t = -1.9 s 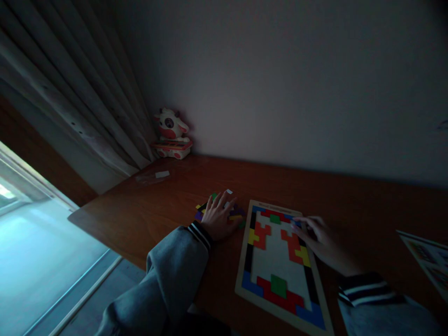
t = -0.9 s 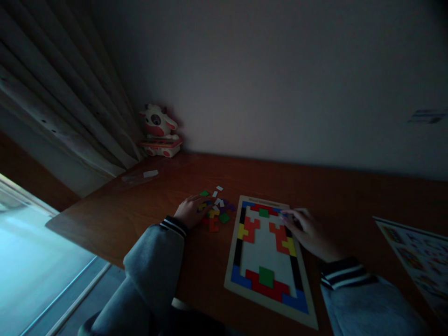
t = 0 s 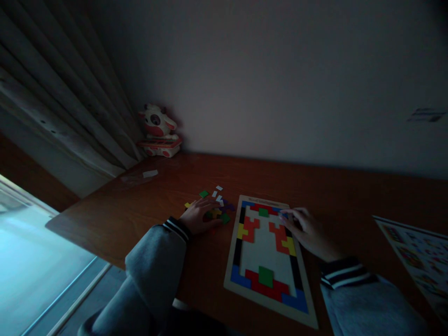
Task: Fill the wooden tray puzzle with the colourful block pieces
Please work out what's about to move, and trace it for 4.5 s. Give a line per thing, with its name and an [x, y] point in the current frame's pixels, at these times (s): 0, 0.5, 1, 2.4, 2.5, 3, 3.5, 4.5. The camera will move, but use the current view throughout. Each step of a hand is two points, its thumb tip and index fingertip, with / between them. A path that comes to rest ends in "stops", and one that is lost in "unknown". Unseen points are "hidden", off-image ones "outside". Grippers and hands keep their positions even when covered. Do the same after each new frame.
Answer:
purple block piece: [285, 217] [284, 216] [284, 216] [287, 262] [291, 270] [286, 277] [285, 282] [285, 282]
left hand: [220, 222]/[222, 206] [233, 212]/[231, 200] [230, 201]/[236, 199] [251, 234]/[258, 230] [253, 237]/[261, 232] [252, 237]/[259, 234] [221, 219]/[226, 214] [185, 223]/[189, 220]
right hand: [282, 218]/[281, 215] [282, 217]/[280, 214] [283, 216]/[281, 214] [292, 269]/[288, 262] [296, 276]/[291, 271] [288, 275]/[287, 276] [294, 273]/[290, 272] [193, 221]/[194, 218]

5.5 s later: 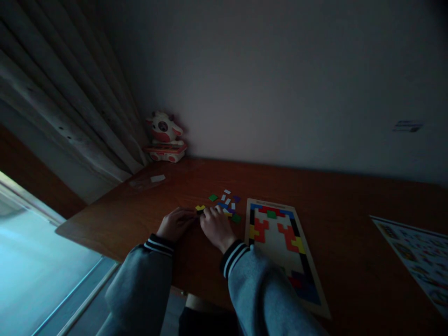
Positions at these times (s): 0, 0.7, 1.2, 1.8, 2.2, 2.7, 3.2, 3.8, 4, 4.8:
purple block piece: [201, 215] [247, 206] [298, 210] [295, 211] [297, 210] [291, 214] [292, 214] [287, 220] [287, 219] [286, 216]
purple block piece: [193, 217] [196, 217] hidden hidden hidden [260, 265] [260, 268] [259, 269] [260, 269] [258, 266]
left hand: [193, 219]/[196, 215] [193, 219]/[197, 217] [255, 252]/[261, 250] [262, 272]/[267, 272] [261, 274]/[264, 273] [259, 270]/[264, 272] [259, 269]/[267, 263] [260, 271]/[266, 265] [260, 271]/[267, 264] [240, 201]/[239, 197]
right hand: [204, 218]/[203, 221] [247, 207]/[244, 206] [302, 212]/[299, 206] [300, 212]/[295, 210] [301, 211]/[298, 206] [294, 215]/[289, 214] [296, 214]/[290, 211] [292, 222]/[284, 221] [291, 224]/[283, 221] [292, 218]/[288, 215]

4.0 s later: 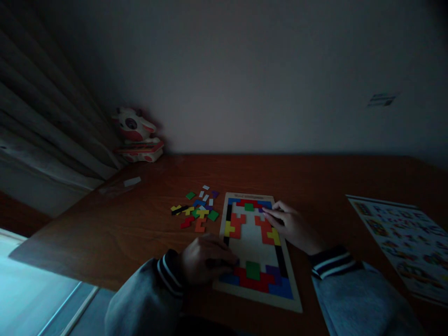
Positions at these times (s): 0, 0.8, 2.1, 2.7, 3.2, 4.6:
purple block piece: [215, 194] [214, 194] [229, 200] [231, 206] [234, 207] hidden
left hand: [231, 272]/[239, 263] [216, 197]/[216, 193] [231, 201]/[232, 200] [228, 211]/[234, 209] [227, 219]/[241, 212] [232, 228]/[244, 223]
right hand: [267, 216]/[260, 213] [268, 209]/[265, 206] [277, 203]/[272, 202] [276, 204]/[272, 204] [275, 204]/[271, 205] [258, 220]/[247, 208]

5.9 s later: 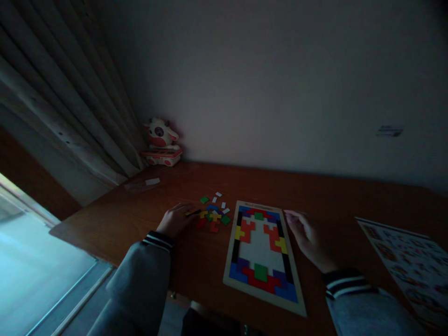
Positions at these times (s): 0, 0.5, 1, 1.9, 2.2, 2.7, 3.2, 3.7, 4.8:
green square block: [258, 217] [258, 217] [258, 217] [262, 217] [264, 224] [288, 216] [288, 216] [289, 220] [294, 213]
black bar block: [194, 213] [204, 217] [221, 215] hidden hidden hidden hidden hidden hidden
yellow block piece: [204, 214] hidden hidden hidden hidden hidden hidden hidden [214, 203]
left hand: [196, 214]/[197, 207] [197, 212]/[195, 210] [225, 210]/[225, 208] [237, 211]/[237, 211] [237, 215]/[238, 214] [237, 215]/[238, 215] [237, 215]/[238, 215] [236, 216]/[238, 216] [218, 205]/[217, 204]
right hand: [289, 219]/[285, 214] [282, 219]/[277, 216] [267, 219]/[261, 212] [260, 219]/[258, 210] [262, 225]/[260, 222] [291, 213]/[280, 213] [273, 223]/[280, 213] [275, 232]/[279, 211] [290, 212]/[290, 208]

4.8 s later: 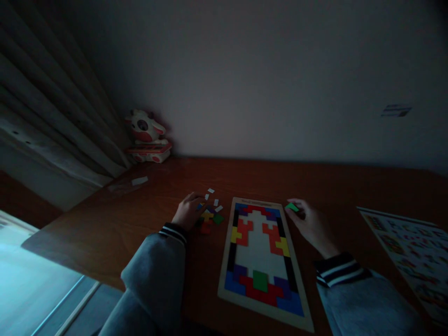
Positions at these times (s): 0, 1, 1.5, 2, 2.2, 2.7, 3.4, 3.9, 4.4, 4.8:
orange block piece: [206, 228] [206, 228] [207, 229] [207, 231] [207, 232] [208, 231] [248, 226] [261, 210] [269, 206] [268, 206]
red block piece: hidden [208, 237] [212, 236] [214, 229] [218, 227] [217, 226] [192, 224] [192, 224] hidden hidden
left hand: [209, 204]/[209, 203] [203, 242]/[207, 239] [212, 247]/[212, 233] [216, 242]/[217, 226] [214, 237]/[219, 227] [211, 235]/[215, 228] [248, 240]/[249, 234] [255, 224]/[258, 219] [241, 213]/[243, 207] [245, 215]/[246, 209]
right hand: [288, 207]/[287, 202] [289, 207]/[288, 200] [288, 207]/[286, 200] [289, 210]/[287, 208] [290, 210]/[287, 209] [289, 211]/[288, 209] [289, 208]/[288, 208] [266, 215]/[262, 210] [273, 208]/[275, 204] [273, 208]/[274, 204]

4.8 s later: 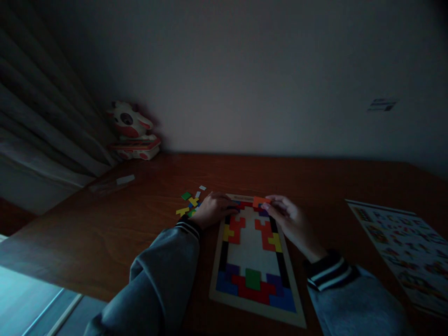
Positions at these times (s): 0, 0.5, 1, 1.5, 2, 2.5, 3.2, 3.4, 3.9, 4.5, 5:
purple block piece: hidden hidden hidden hidden hidden [228, 196] [229, 197] [228, 197] [229, 197] [236, 204] [257, 204]
orange block piece: [260, 203] [252, 208] [245, 209] [251, 205] [250, 206] [243, 212] [240, 214] [238, 217] stops
left hand: [237, 212]/[238, 206] [235, 214]/[238, 212] [235, 214]/[238, 212] [237, 213]/[237, 206] [237, 215]/[239, 211] [227, 193]/[228, 192] [228, 196]/[229, 195] [229, 196]/[229, 195] [229, 197]/[230, 196] [234, 201]/[234, 199] [220, 204]/[219, 202]
right hand: [265, 204]/[266, 200] [258, 210]/[255, 205] [251, 210]/[248, 207] [256, 205]/[255, 204] [256, 206]/[253, 204] [248, 211]/[246, 210] [242, 227]/[235, 217] [243, 226]/[234, 213] [240, 231]/[233, 220] [245, 216]/[243, 205] [257, 207]/[256, 202]

